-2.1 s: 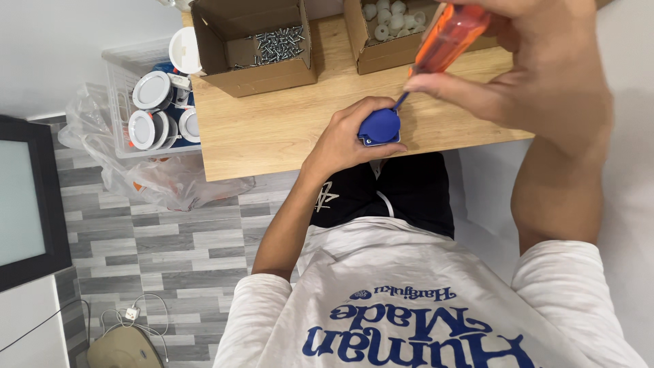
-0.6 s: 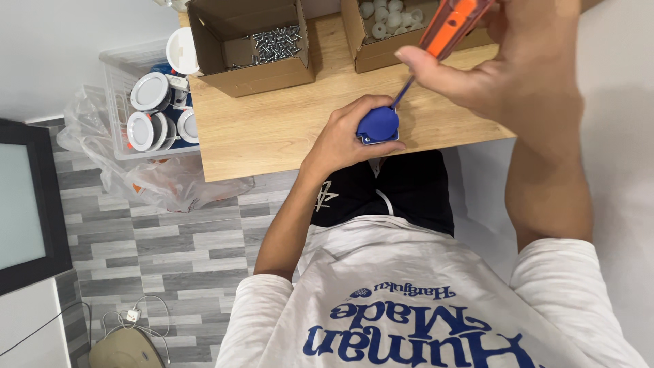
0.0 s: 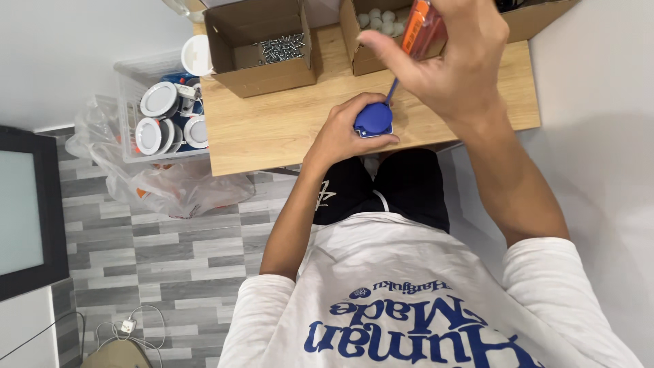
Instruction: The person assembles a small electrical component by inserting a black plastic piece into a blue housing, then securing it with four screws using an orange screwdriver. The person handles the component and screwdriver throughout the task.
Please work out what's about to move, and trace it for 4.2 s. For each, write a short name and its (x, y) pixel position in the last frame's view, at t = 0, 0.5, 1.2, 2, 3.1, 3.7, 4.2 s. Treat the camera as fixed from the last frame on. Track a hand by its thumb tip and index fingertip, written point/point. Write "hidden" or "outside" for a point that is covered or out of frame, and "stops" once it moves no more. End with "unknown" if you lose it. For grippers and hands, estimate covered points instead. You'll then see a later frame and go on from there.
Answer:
orange-handled screwdriver: (408, 57) (412, 58) (400, 54) (424, 82) (452, 94) (425, 116) (429, 115)
left hand: (400, 148)/(389, 108) (401, 149)/(389, 109) (403, 141)/(381, 106) (397, 136)/(379, 103) (396, 143)/(378, 111) (343, 140)/(349, 130) (354, 138)/(353, 126)
right hand: (366, 35)/(423, 16) (406, 68)/(416, 46) (369, 55)/(419, 13) (419, 101)/(439, 64) (472, 80)/(480, 54) (447, 123)/(440, 102) (463, 117)/(469, 93)

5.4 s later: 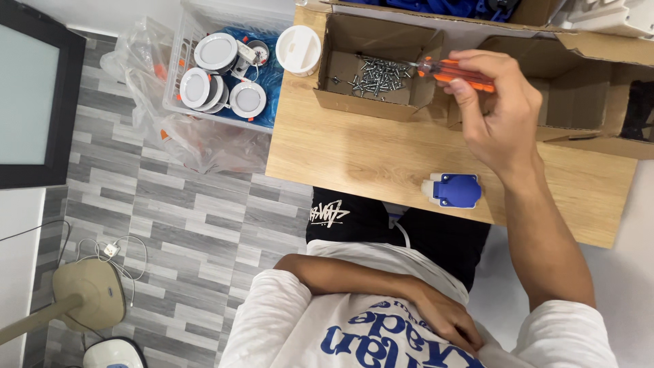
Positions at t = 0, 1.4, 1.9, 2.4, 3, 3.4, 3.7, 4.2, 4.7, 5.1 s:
orange-handled screwdriver: (431, 67) (520, 211) (523, 216) (535, 222) (590, 242) (612, 243) (607, 210) (601, 193) (572, 179) (575, 175)
small silver screw: hidden (407, 170) (413, 176) (417, 179) (445, 205) (489, 210) (510, 192) (541, 190) (528, 190) (525, 190)
left hand: (478, 360)/(455, 358) (439, 190)/(442, 163) (428, 187)/(434, 176) (427, 189)/(431, 178) (457, 226)/(464, 202) (447, 217)/(491, 198) (471, 220)/(488, 182) (480, 226)/(490, 180) (475, 228)/(491, 184) (477, 227)/(492, 186)
right hand: (463, 81)/(468, 70) (576, 237)/(581, 229) (583, 243)/(593, 236) (592, 257)/(611, 249) outside outside/(643, 222) outside/(649, 203) (623, 212)/outside (563, 183)/(638, 137) (526, 146)/(612, 124)

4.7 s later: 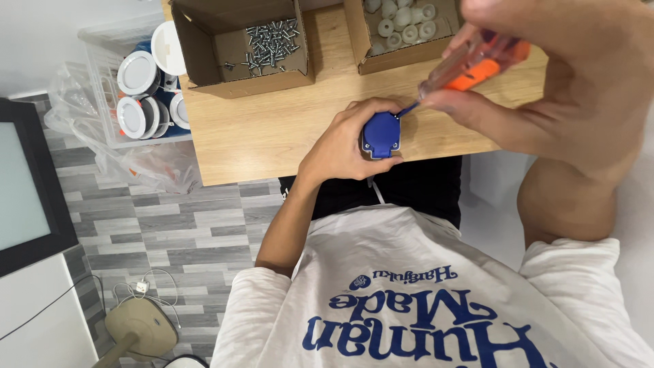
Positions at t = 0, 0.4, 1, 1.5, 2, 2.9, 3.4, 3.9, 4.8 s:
orange-handled screwdriver: (433, 88) (442, 81) (440, 81) (435, 80) (423, 93) (431, 87) (429, 101) (427, 86) (425, 103)
right hand: (431, 95)/(472, 13) (385, 67)/(452, 7) (452, 96)/(439, 49) (409, 60)/(437, 36) (441, 98)/(413, 43) (397, 46)/(429, 54) (463, 103)/(413, 81) (406, 97)/(429, 35) (454, 106)/(420, 80)

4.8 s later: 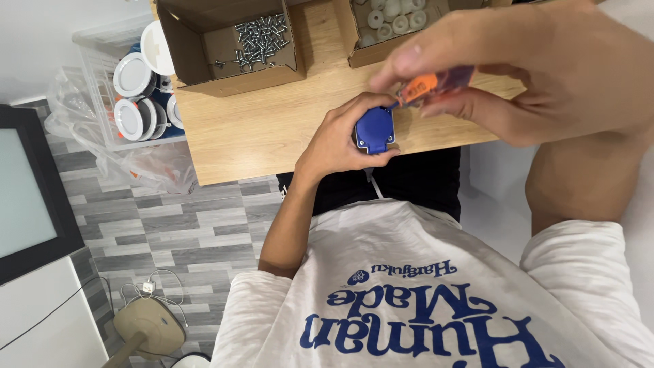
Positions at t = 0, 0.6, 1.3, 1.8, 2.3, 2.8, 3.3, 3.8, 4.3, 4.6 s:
orange-handled screwdriver: (411, 94) (414, 91) (407, 107) (406, 96) (409, 91) (408, 102) (418, 99) (412, 105) (409, 118) (406, 108)
right hand: (441, 96)/(404, 70) (368, 84)/(396, 52) (438, 110)/(404, 104) (389, 119)/(402, 77) (352, 96)/(422, 46) (437, 112)/(415, 70) (383, 72)/(401, 35) (445, 109)/(403, 89) (423, 127)/(406, 110) (387, 129)/(405, 77)

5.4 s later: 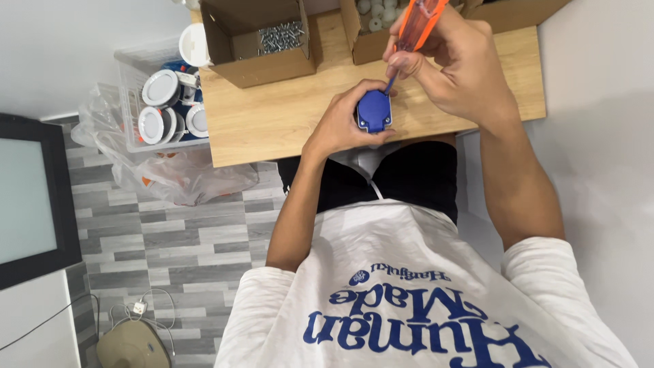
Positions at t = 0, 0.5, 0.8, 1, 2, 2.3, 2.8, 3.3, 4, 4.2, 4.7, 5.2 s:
blue and white socket housing: (373, 110) (373, 111) (372, 113) (361, 105) (380, 84) (392, 92) (381, 102) (382, 97) (383, 104) (383, 98) (389, 99) (372, 98)
orange-handled screwdriver: (403, 51) (473, 52) (444, 73) (430, 85) (435, 91) stops
left hand: (398, 141)/(391, 94) (397, 141)/(393, 97) (399, 136)/(386, 94) (390, 129)/(371, 86) (393, 109)/(372, 81) (403, 116)/(386, 74) (381, 124)/(374, 82) (389, 125)/(375, 78) (382, 121)/(368, 82) (383, 122)/(370, 81) (380, 131)/(368, 88) (383, 126)/(368, 93)
right hand: (392, 57)/(398, 41) (467, 49)/(470, 40) (417, 74)/(416, 50) (409, 88)/(406, 69) (428, 98)/(404, 65) (416, 108)/(408, 72) (390, 130)/(399, 96) (395, 115)/(397, 71) (413, 108)/(392, 87) (397, 119)/(392, 80) (373, 133)/(410, 74) (396, 135)/(404, 80)

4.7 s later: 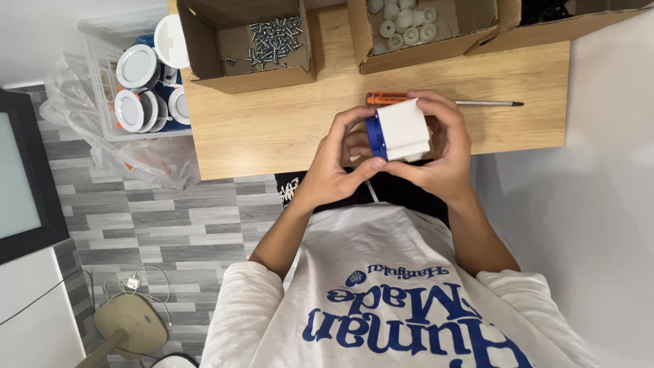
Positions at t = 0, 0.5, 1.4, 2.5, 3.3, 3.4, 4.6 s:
blue and white socket housing: (399, 131) (380, 131) (380, 139) (327, 158) (177, 103) (184, 101) hidden
left hand: (386, 167)/(375, 114) (390, 167)/(375, 131) (381, 153)/(372, 106) (347, 193)/(327, 134) (198, 98)/(168, 80) (211, 93)/(187, 76) outside
right hand: (377, 166)/(424, 107) (403, 173)/(416, 107) (377, 171)/(418, 103) (360, 171)/(363, 151) (347, 163)/(346, 160) stops

